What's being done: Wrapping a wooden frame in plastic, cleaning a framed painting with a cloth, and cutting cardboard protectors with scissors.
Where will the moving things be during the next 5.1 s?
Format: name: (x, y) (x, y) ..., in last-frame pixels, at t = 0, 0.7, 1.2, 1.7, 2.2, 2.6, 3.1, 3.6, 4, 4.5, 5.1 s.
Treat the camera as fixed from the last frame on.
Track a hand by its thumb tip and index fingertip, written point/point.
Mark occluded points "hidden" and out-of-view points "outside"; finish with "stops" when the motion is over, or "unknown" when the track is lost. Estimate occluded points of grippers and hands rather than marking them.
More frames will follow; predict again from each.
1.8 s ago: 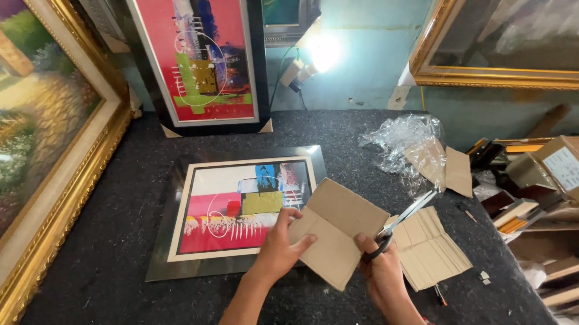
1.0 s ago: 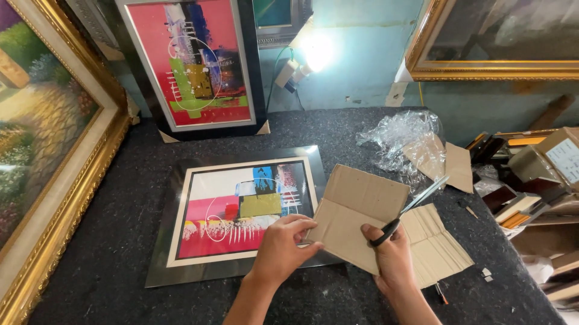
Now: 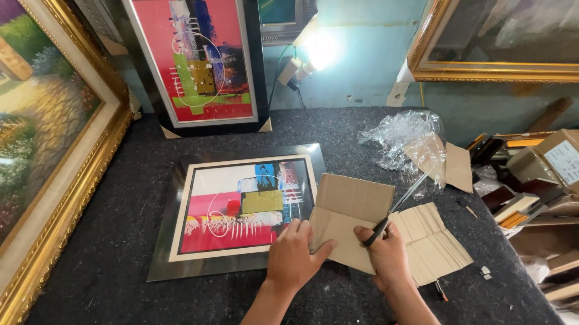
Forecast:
black-handled scissors: (389, 217) (391, 219) (391, 218) (467, 226) (373, 215) (373, 222) (501, 262) (497, 258) (398, 231) (353, 236) (325, 254)
brown cardboard piece: (351, 220) (355, 224) (355, 224) (429, 210) (332, 227) (351, 238) (324, 227) (343, 260) (327, 255) (288, 229) (281, 205)
short cardboard strip: hidden hidden hidden (215, 227) (311, 240) (330, 243) (454, 241) (454, 253) (473, 254) stops
left hand: (335, 243)/(309, 244) (315, 228)/(316, 251) (321, 226)/(316, 250) (207, 223)/(217, 229) (310, 229)/(314, 233) (334, 239)/(317, 258) (308, 245)/(282, 221) (321, 229)/(323, 230) (305, 210)/(299, 204) (274, 223)/(260, 220) (267, 199)/(266, 202)
right hand: (358, 229)/(367, 222) (361, 232)/(368, 223) (362, 233)/(372, 225) (435, 222)/(444, 219) (348, 230)/(357, 222) (345, 234)/(355, 232) (477, 248)/(479, 256) (473, 241)/(474, 246) (366, 239)/(376, 239) (323, 247)/(328, 248) (320, 276)/(328, 280)

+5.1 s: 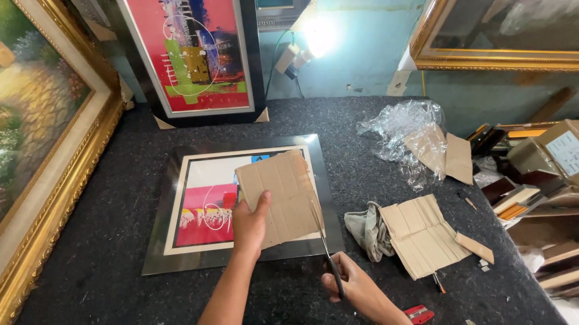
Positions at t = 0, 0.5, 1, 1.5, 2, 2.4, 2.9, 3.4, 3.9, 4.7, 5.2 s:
black-handled scissors: (326, 248) (325, 251) (325, 256) (332, 251) (334, 253) (344, 251) (355, 256) (441, 286) (503, 314) (459, 271) (345, 256)
brown cardboard piece: (280, 199) (282, 200) (283, 199) (299, 210) (301, 211) (309, 221) (327, 220) (410, 257) (460, 284) (405, 233) (296, 195)
left hand: (266, 192)/(265, 195) (268, 193)/(266, 196) (269, 193)/(267, 195) (287, 201)/(282, 203) (290, 203)/(283, 203) (300, 212)/(294, 213) (319, 209)/(312, 206) (409, 243)/(398, 238) (466, 272)/(438, 267) (393, 220)/(390, 217) (294, 215)/(282, 202)
right hand: (321, 271)/(328, 274) (321, 271)/(325, 274) (320, 274)/(330, 282) (325, 264)/(332, 278) (325, 265)/(338, 279) (337, 256)/(336, 271) (353, 266)/(339, 274) (432, 288)/(417, 305) (498, 310)/(465, 322) (433, 275)/(437, 280) (325, 274)/(324, 270)

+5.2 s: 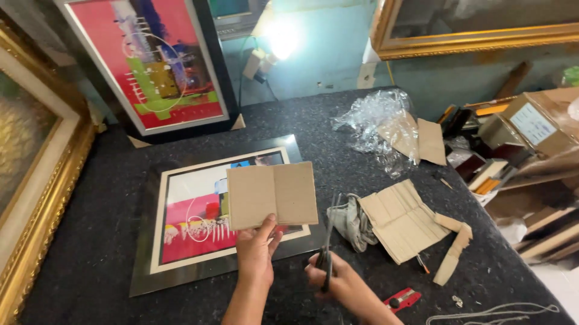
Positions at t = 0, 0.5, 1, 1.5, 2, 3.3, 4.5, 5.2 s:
black-handled scissors: (327, 250) (292, 258) (302, 258) (301, 256) (306, 255) (330, 243) (326, 252) (307, 252)
brown cardboard piece: (272, 196) (276, 201) (291, 204) (287, 208) (292, 203) (324, 214) (279, 198) (287, 206)
left hand: (272, 216)/(260, 205) (277, 222)/(276, 218) (291, 222)/(290, 221) (288, 226)/(286, 229) (295, 222)/(292, 227) (323, 235)/(318, 227) (275, 229)/(270, 215) (275, 223)/(273, 225)
right hand: (308, 270)/(308, 266) (281, 275)/(292, 288) (291, 270)/(298, 289) (293, 269)/(300, 288) (298, 265)/(305, 286) (321, 247)/(326, 272) (318, 257)/(311, 273) (300, 265)/(302, 278)

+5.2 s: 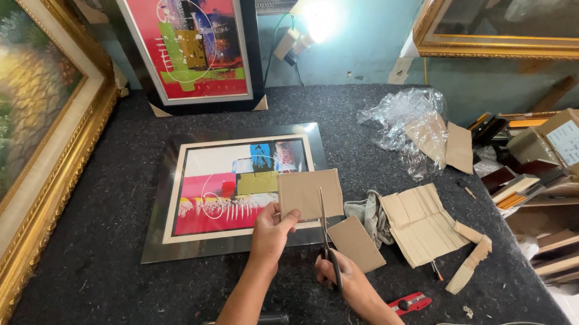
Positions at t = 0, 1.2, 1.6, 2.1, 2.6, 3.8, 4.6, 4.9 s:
black-handled scissors: (327, 244) (330, 242) (331, 244) (339, 242) (347, 239) (320, 251) (315, 262) (324, 260)
brown cardboard piece: (310, 195) (315, 195) (318, 199) (325, 206) (330, 219) (311, 201) (303, 209) (316, 222)
left hand: (297, 211)/(294, 212) (301, 210)/(301, 203) (305, 214)/(305, 204) (314, 221)/(314, 210) (321, 233)/(321, 222) (305, 215)/(309, 210) (300, 207)/(302, 204) (316, 219)/(317, 218)
right hand: (320, 256)/(317, 269) (325, 252)/(329, 274) (324, 252)/(323, 274) (328, 249)/(333, 271) (336, 242)/(335, 266) (313, 262)/(310, 274) (304, 272)/(319, 291) (313, 268)/(324, 289)

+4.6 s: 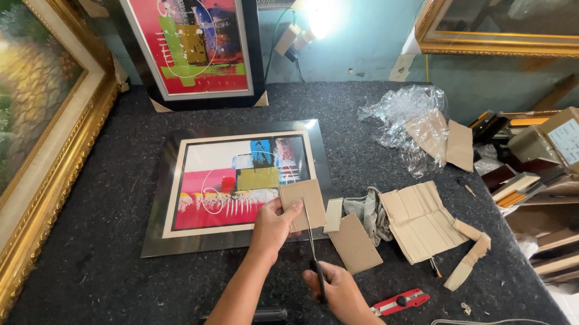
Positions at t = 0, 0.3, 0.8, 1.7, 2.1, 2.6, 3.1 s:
black-handled scissors: (315, 258) (323, 256) (339, 237) (381, 238) (381, 240) (357, 226) (317, 251)
brown cardboard piece: (303, 205) (316, 218) (322, 227) (315, 222) (305, 220) (306, 224) (307, 228)
small cardboard rectangle: (355, 244) (355, 244) (355, 244) (343, 257) (347, 250) (320, 214) (295, 198)
left hand: (300, 203)/(302, 200) (316, 215)/(317, 214) (330, 226)/(333, 228) (325, 242)/(317, 240) (330, 244)/(323, 231) (318, 223)/(312, 212) (297, 206)/(286, 194)
right hand: (303, 268)/(318, 286) (312, 263)/(323, 285) (327, 244)/(331, 268) (359, 254)/(376, 248) (354, 248)/(360, 238) (335, 235)/(331, 232) (306, 265)/(314, 276)

